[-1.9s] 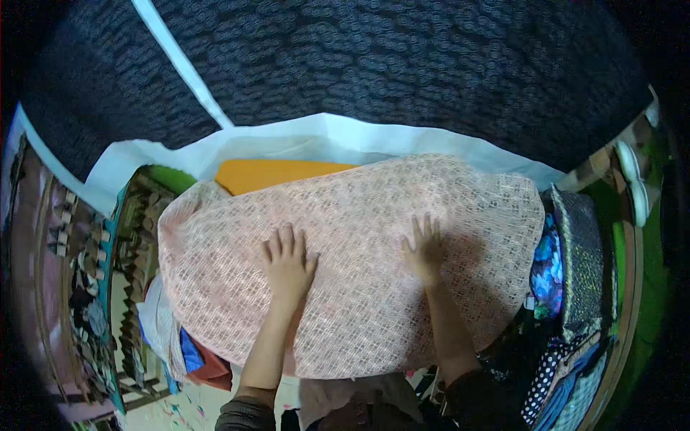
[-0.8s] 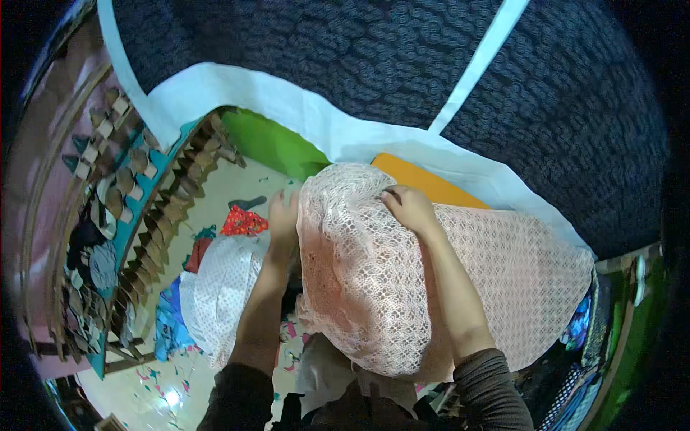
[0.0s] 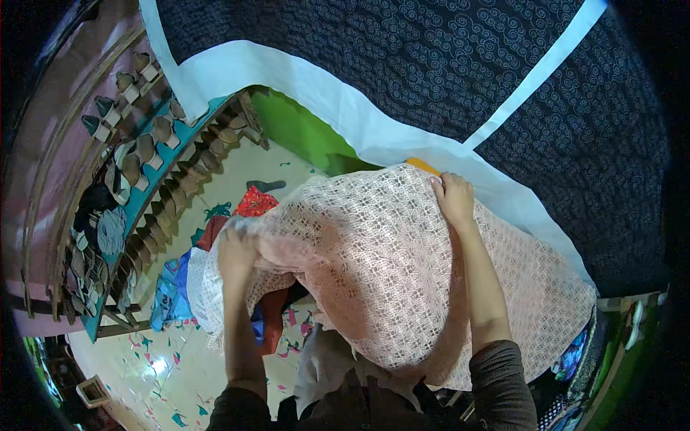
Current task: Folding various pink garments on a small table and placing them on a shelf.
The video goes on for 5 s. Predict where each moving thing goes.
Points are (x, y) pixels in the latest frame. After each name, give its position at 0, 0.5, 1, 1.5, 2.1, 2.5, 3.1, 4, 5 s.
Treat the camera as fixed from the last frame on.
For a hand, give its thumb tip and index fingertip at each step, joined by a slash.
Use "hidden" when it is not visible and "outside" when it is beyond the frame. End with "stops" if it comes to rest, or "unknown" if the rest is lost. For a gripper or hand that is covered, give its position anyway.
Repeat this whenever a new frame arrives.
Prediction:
pink lace fabric: (410, 275) (422, 287) (423, 293) (419, 267) (444, 291) (444, 291) (463, 299) (462, 294) (432, 331)
left hand: (251, 232)/(242, 228) (380, 172)/(376, 155) (341, 219)/(336, 207) (316, 148)/(320, 135) (393, 271)/(395, 239) (447, 230)/(453, 193) (425, 222)/(436, 184) (434, 216)/(437, 202) (351, 298)/(361, 296)
right hand: (436, 180)/(446, 181) (408, 210)/(405, 196) (469, 225)/(460, 212) (437, 185)/(446, 172) (438, 257)/(455, 240) (436, 252)/(452, 237) (440, 375)/(457, 377) (434, 356)/(434, 351) (415, 408)/(424, 389)

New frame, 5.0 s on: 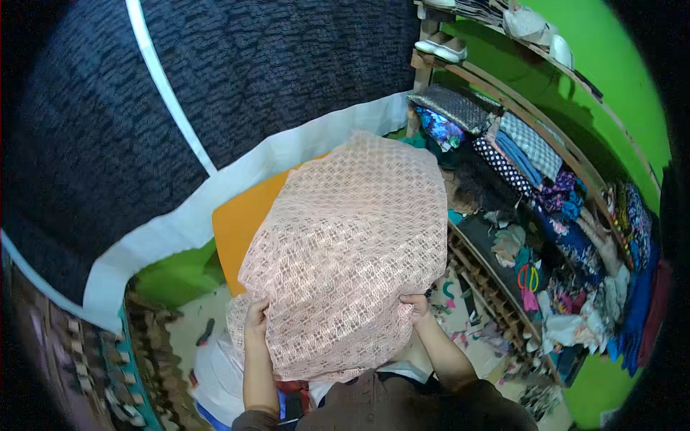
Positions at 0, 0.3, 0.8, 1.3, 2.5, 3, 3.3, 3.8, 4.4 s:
pink lace fabric: (350, 259) (371, 272) (370, 319) (385, 382) (406, 389) (358, 253) (330, 221) (312, 192) (321, 212)
left hand: (264, 303)/(272, 297) (324, 372)/(326, 366) (322, 424)/(324, 412) outside (295, 407)/(291, 399) (205, 246)/(202, 245) (211, 203)/(215, 213) (232, 172)/(215, 171) (315, 215)/(299, 201)
right hand: (400, 299)/(387, 284) (441, 315)/(430, 305) (438, 345)/(430, 341) (469, 386)/(463, 385) (509, 316)/(503, 298) (429, 149)/(424, 145) (383, 123)/(394, 129) (334, 105)/(348, 112) (319, 190)/(318, 174)

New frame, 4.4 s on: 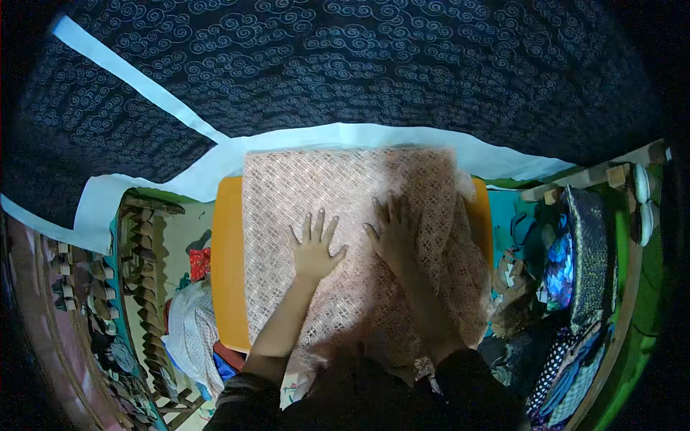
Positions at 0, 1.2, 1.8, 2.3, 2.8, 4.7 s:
pink lace fabric: (356, 253) (353, 285) (357, 322) (353, 309) (340, 327) (340, 334)
left hand: (347, 251)/(337, 220) (329, 360)/(319, 343) (360, 363)/(321, 354) (354, 383)/(350, 381) (278, 358)/(259, 361) (259, 345)/(250, 338)
right hand: (370, 227)/(381, 202) (390, 341)/(423, 328) (428, 380)/(433, 361) (442, 335)/(441, 327) (308, 359)/(303, 346) (403, 381)/(399, 376)

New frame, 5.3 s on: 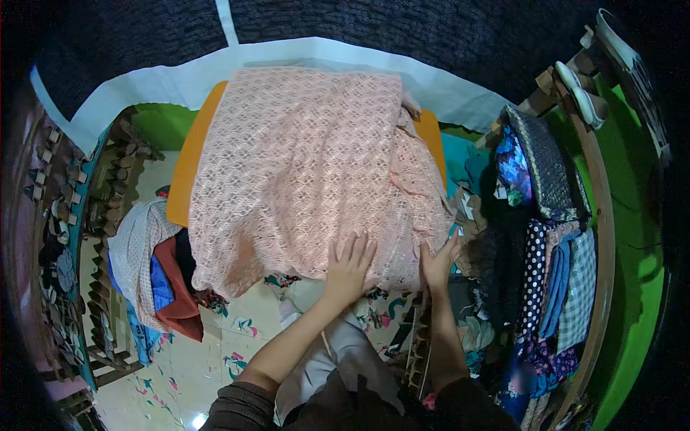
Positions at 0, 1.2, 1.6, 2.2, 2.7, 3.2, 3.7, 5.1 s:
pink lace fabric: (318, 178) (335, 181) (329, 181) (342, 175) (338, 180) (323, 164) (323, 164) (320, 195)
left hand: (376, 278)/(373, 244) (367, 262)/(359, 243) (370, 252)/(357, 232) (419, 261)/(420, 243) (370, 217)/(365, 196) (332, 215)/(317, 184) (324, 190)/(313, 161) (302, 337)/(293, 315)
right hand: (423, 243)/(454, 226) (405, 242)/(401, 228) (383, 236)/(388, 211) (425, 203)/(410, 196) (417, 208)/(420, 202) (345, 197)/(354, 176) (347, 210)/(343, 189) (331, 300)/(329, 294)

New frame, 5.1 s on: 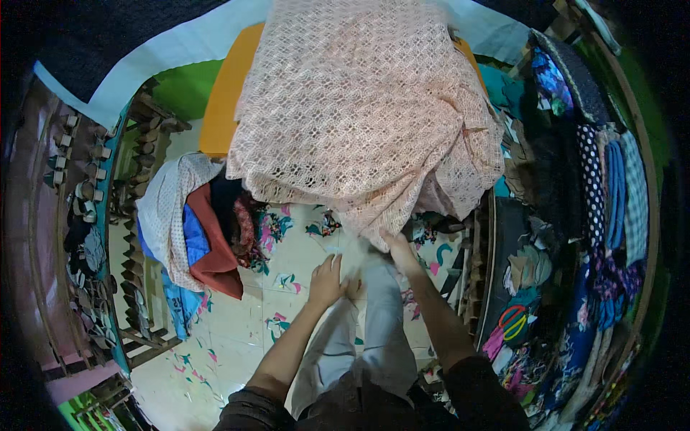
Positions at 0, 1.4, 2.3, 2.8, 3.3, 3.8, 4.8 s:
pink lace fabric: (364, 108) (361, 51) (381, 79) (375, 98) (346, 65) (339, 57) (349, 53)
left hand: (351, 279)/(340, 254) (328, 19)/outside (409, 182)/(428, 159) (405, 262)/(415, 217) (327, 156)/(320, 123) (275, 81)/(263, 63) (365, 81)/(347, 60)
right hand: (382, 232)/(378, 228) outside/(371, 2) (461, 179)/(490, 163) (477, 184)/(461, 179) (485, 83)/(464, 77) (394, 74)/(396, 61) (412, 117)/(388, 102)

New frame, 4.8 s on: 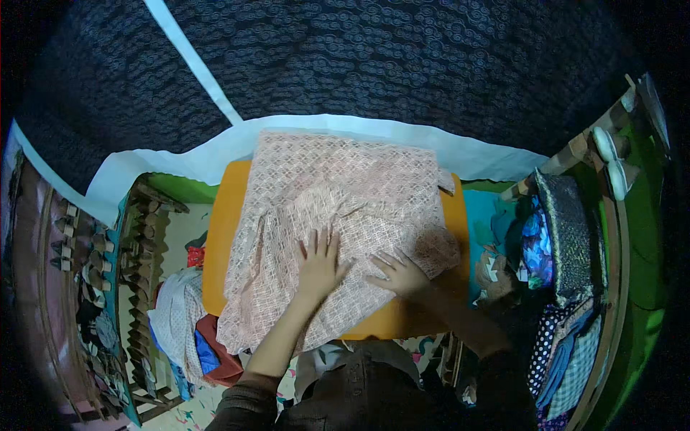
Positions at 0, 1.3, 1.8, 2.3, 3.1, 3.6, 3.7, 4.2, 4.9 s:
pink lace fabric: (334, 226) (324, 217) (334, 229) (334, 229) (337, 235) (336, 235) (336, 237) (336, 241) (354, 253)
left hand: (349, 264)/(332, 235) (348, 241)/(349, 206) (352, 245)/(351, 218) (354, 243)/(352, 217) (294, 225)/(269, 196) (303, 222)/(283, 192) (305, 225)/(280, 195) (305, 225)/(284, 200) (305, 235)/(319, 246)
right hand: (392, 287)/(370, 278) (403, 226)/(407, 222) (380, 249)/(385, 222) (381, 244)/(385, 216) (372, 244)/(384, 221) (380, 241)/(394, 219) (382, 243)/(395, 221) (371, 288)/(386, 285) (364, 286)/(349, 286)

